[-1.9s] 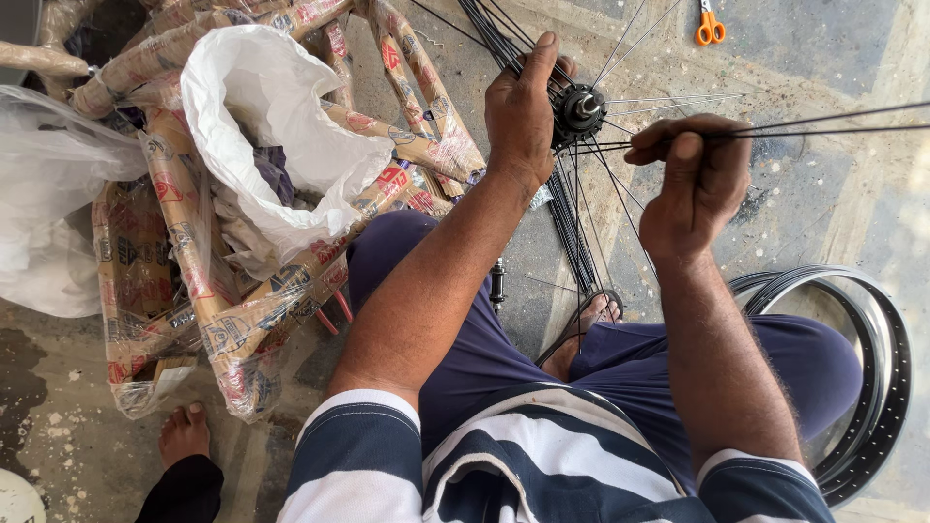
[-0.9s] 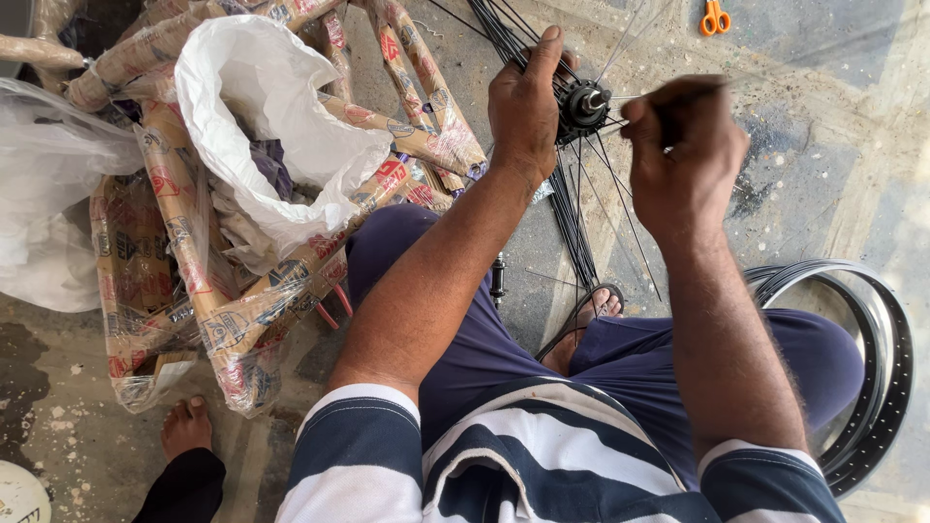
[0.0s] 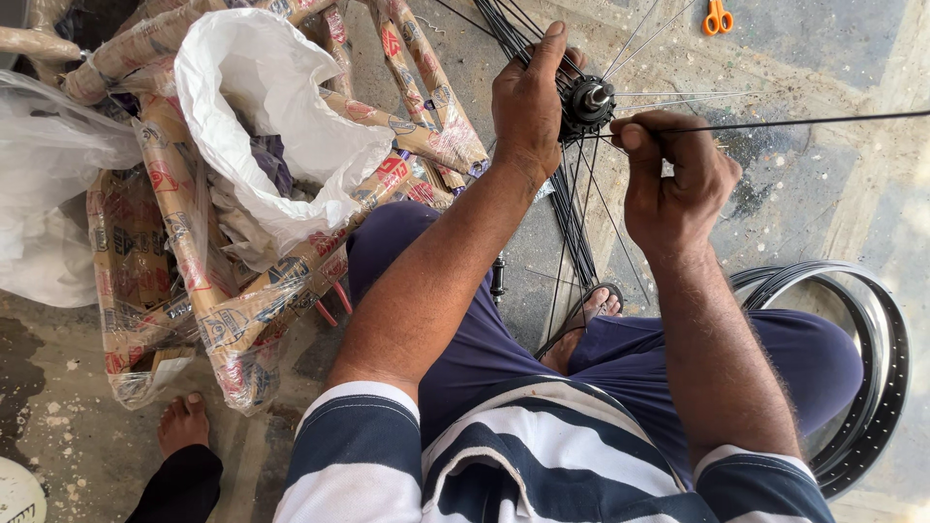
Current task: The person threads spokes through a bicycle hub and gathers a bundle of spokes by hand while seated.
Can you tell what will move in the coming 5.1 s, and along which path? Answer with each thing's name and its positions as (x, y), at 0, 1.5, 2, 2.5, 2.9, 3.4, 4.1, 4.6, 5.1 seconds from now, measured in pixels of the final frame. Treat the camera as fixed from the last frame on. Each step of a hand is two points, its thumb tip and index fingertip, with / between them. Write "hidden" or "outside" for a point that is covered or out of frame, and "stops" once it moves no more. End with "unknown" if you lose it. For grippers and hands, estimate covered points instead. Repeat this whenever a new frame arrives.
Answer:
black bicycle hub laced with spokes: (586, 102) (804, 231) outside (640, 503) hidden hidden hidden hidden hidden
black bicycle hub with silver axle: (498, 276) (498, 276) (498, 276) (498, 276) (498, 276) (501, 270) (506, 262) (661, 106) (667, 62)
bundle of black spokes: (574, 230) (574, 230) (574, 230) (574, 230) (574, 230) (574, 230) (566, 202) (630, 164) (633, 153)
left hand: (554, 32)/(572, 57) (789, 251)/(804, 214) (637, 175)/(623, 174) (598, 192)/(590, 184) (568, 191)/(561, 181) (505, 228)/(497, 230) (504, 235)/(499, 228) (653, 107)/(631, 88) (665, 65)/(643, 49)
right hand: (628, 122)/(637, 127) outside outside outside outside/(620, 519) (738, 214)/(747, 207) (566, 220)/(570, 214) (614, 160)/(615, 160) (614, 145)/(612, 141)

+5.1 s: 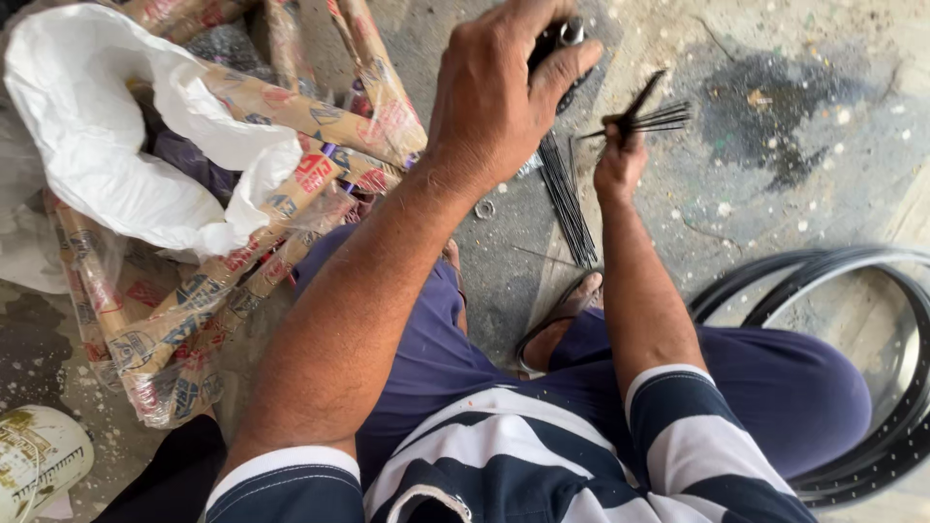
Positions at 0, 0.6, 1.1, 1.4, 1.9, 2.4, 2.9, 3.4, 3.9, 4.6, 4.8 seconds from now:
black bicycle hub with silver axle: (555, 61) (524, 73) (509, 61) (515, 52) (592, 170) (600, 173) (539, 171) (575, 206) (579, 192) (570, 190) (571, 186)
bundle of black spokes: (628, 122) (653, 77) (626, 117) (653, 77) (804, 135) (822, 172) (847, 234) (809, 265) (715, 219) (710, 230) (704, 223)
left hand: (597, 43)/(572, 19) (578, 23)/(550, 10) (555, 27)/(525, 13) (556, 12)/outside (639, 183)/(630, 122) (636, 181)/(620, 133) (561, 121)/(567, 80) (588, 169)/(600, 131) (591, 172)/(607, 134) (588, 159)/(607, 123) (587, 155)/(605, 122)
right hand: (614, 108)/(612, 103) (641, 80)/(640, 69) (607, 122)/(601, 118) (636, 72)/(634, 73) (754, 93)/(740, 86) (734, 135)/(718, 133) (799, 158)/(776, 150) (751, 178)/(742, 161) (665, 145)/(654, 145) (661, 144)/(653, 148) (646, 143)/(637, 145)

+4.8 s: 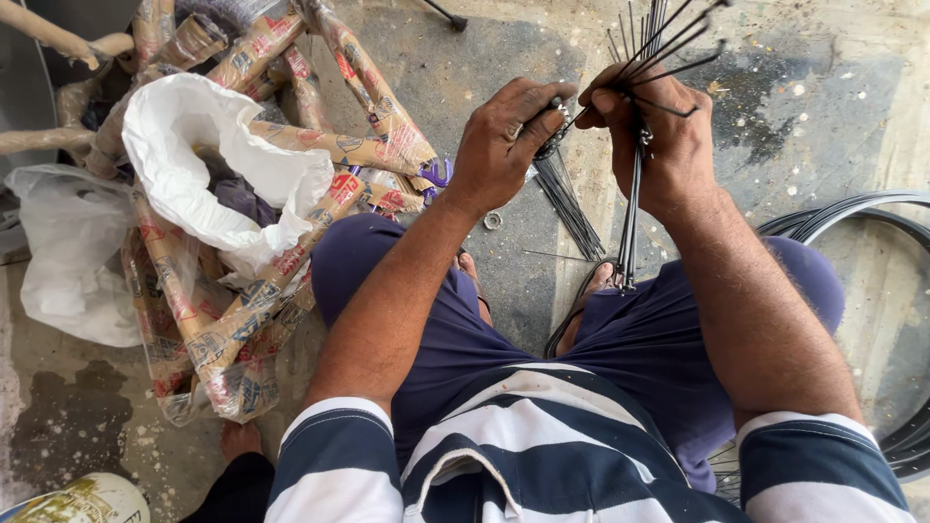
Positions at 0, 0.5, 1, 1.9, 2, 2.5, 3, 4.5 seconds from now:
black bicycle hub with silver axle: (548, 123) (536, 114) (528, 102) (528, 105) (527, 103) (531, 111) (534, 111) (541, 117)
bundle of black spokes: (636, 96) (666, 104) (595, 135) (594, 130) (618, 123) (647, 106) (638, 109) (628, 114)
left hand: (561, 117)/(572, 92) (545, 104)/(552, 77) (533, 91)/(544, 63) (532, 93)/(544, 70) (532, 93)/(544, 71) (544, 102)/(552, 77) (545, 102)/(554, 79) (545, 103)/(558, 83)
right hand: (601, 88)/(595, 91) (629, 87)/(622, 104) (560, 132)/(561, 135) (573, 119)/(563, 132) (592, 107)/(581, 125) (621, 95)/(604, 101) (604, 89)/(599, 95) (584, 88)/(585, 98)

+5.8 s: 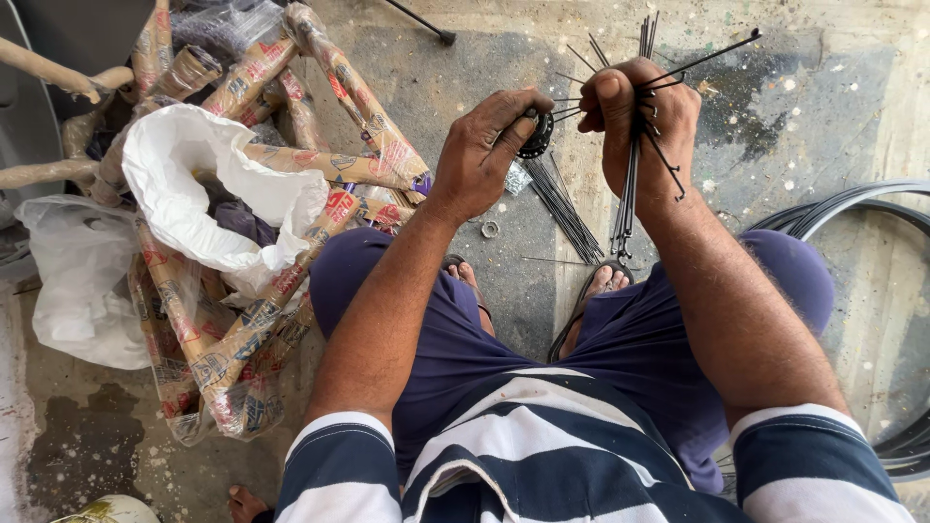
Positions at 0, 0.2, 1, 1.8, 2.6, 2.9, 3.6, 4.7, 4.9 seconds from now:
black bicycle hub with silver axle: (532, 131) (533, 131) (528, 130) (532, 135) (509, 118) (498, 106) (507, 104) (500, 112) (500, 113)
bundle of black spokes: (638, 105) (639, 105) (707, 94) (643, 114) (597, 163) (751, 67) (692, 107) (659, 92) (659, 90)
left hand: (533, 120)/(548, 102) (533, 120)/(548, 104) (523, 116)/(541, 106) (529, 118)/(546, 108) (519, 110)/(519, 96) (534, 95)/(521, 86) (542, 96)/(521, 93) (535, 96)/(516, 95) (534, 98)/(515, 95)
right hand: (602, 81)/(593, 96) (596, 84)/(590, 97) (687, 67)/(660, 61) (596, 97)/(610, 87) (587, 137)/(582, 145) (745, 57)/(720, 58) (700, 96)/(679, 100) (641, 71)/(632, 78) (636, 70)/(630, 76)

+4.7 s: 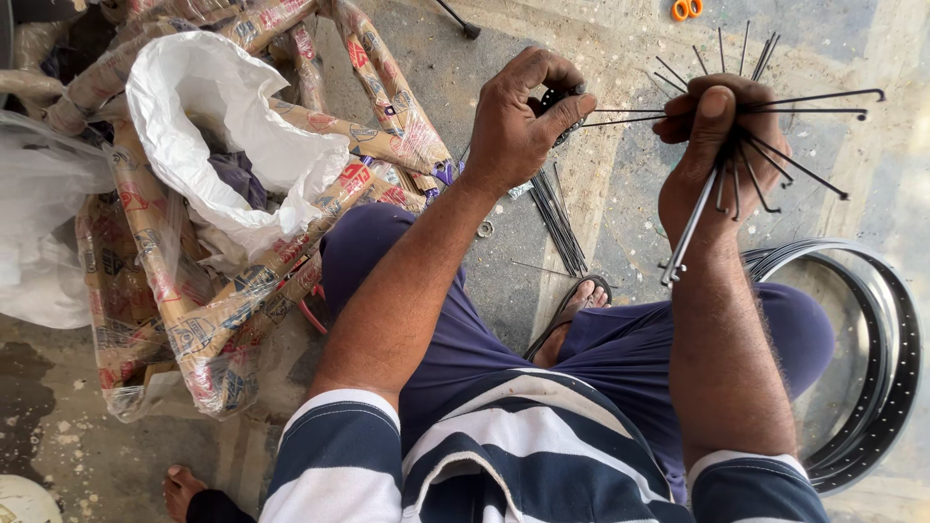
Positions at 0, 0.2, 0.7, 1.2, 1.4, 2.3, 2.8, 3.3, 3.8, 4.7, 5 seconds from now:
bundle of black spokes: (727, 119) (728, 117) (709, 125) (711, 134) (683, 140) (727, 129) (683, 145) (722, 131) (710, 123) (690, 133) (624, 163)
left hand: (595, 101)/(575, 97) (595, 103)/(576, 97) (592, 102)/(576, 94) (593, 102)/(577, 96) (595, 105)/(582, 93) (588, 100)/(580, 90) (586, 104)/(580, 91) (584, 103)/(584, 86) (586, 103)/(584, 85) (585, 98)/(588, 79) (573, 93)/(576, 76)
right hand: (719, 95)/(697, 101) (717, 93)/(696, 100) (685, 99)/(668, 102) (690, 113)/(669, 120) (655, 111)/(647, 111) (713, 103)/(684, 107) (674, 102)/(655, 106) (741, 94)/(670, 107) (713, 82)/(652, 100) (662, 84)/(647, 103) (604, 148)/(594, 160)

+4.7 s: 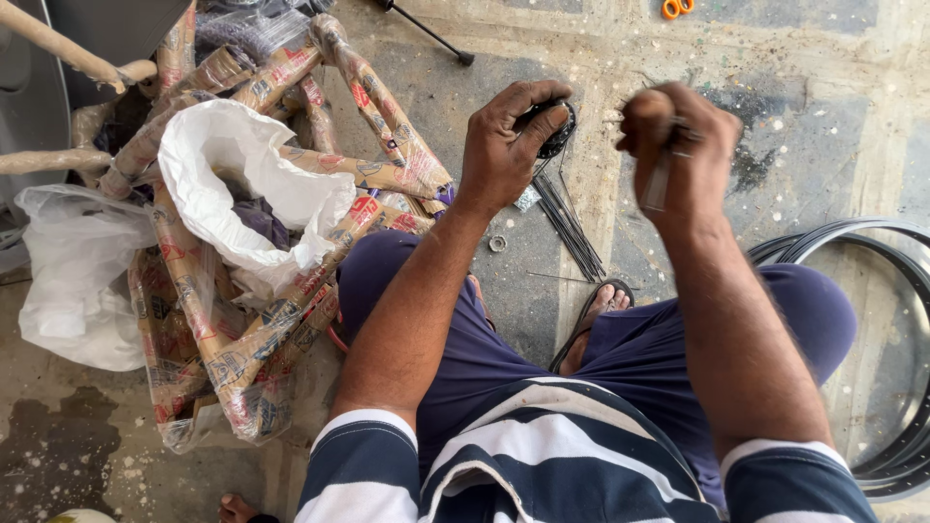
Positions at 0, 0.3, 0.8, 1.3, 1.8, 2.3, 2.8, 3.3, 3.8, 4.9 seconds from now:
bundle of black spokes: (671, 134) (622, 167) (638, 149) (733, 75) (632, 67) (721, 70) (646, 65) (713, 53) (666, 68) (602, 102)
left hand: (566, 113)/(567, 95) (554, 110)/(556, 93) (553, 102)/(553, 85) (564, 116)/(567, 97) (572, 114)/(577, 92) (549, 112)/(558, 92) (550, 116)/(557, 97) (545, 114)/(557, 95) stops
right hand: (635, 91)/(628, 110) (601, 155)/(593, 167) (653, 130)/(629, 142) (731, 47)/(701, 57) (607, 73)/(625, 97) (737, 26)/(673, 77) (608, 53)/(609, 86) (717, 9)/(658, 61) (625, 28)/(610, 67) (567, 89)/(580, 91)

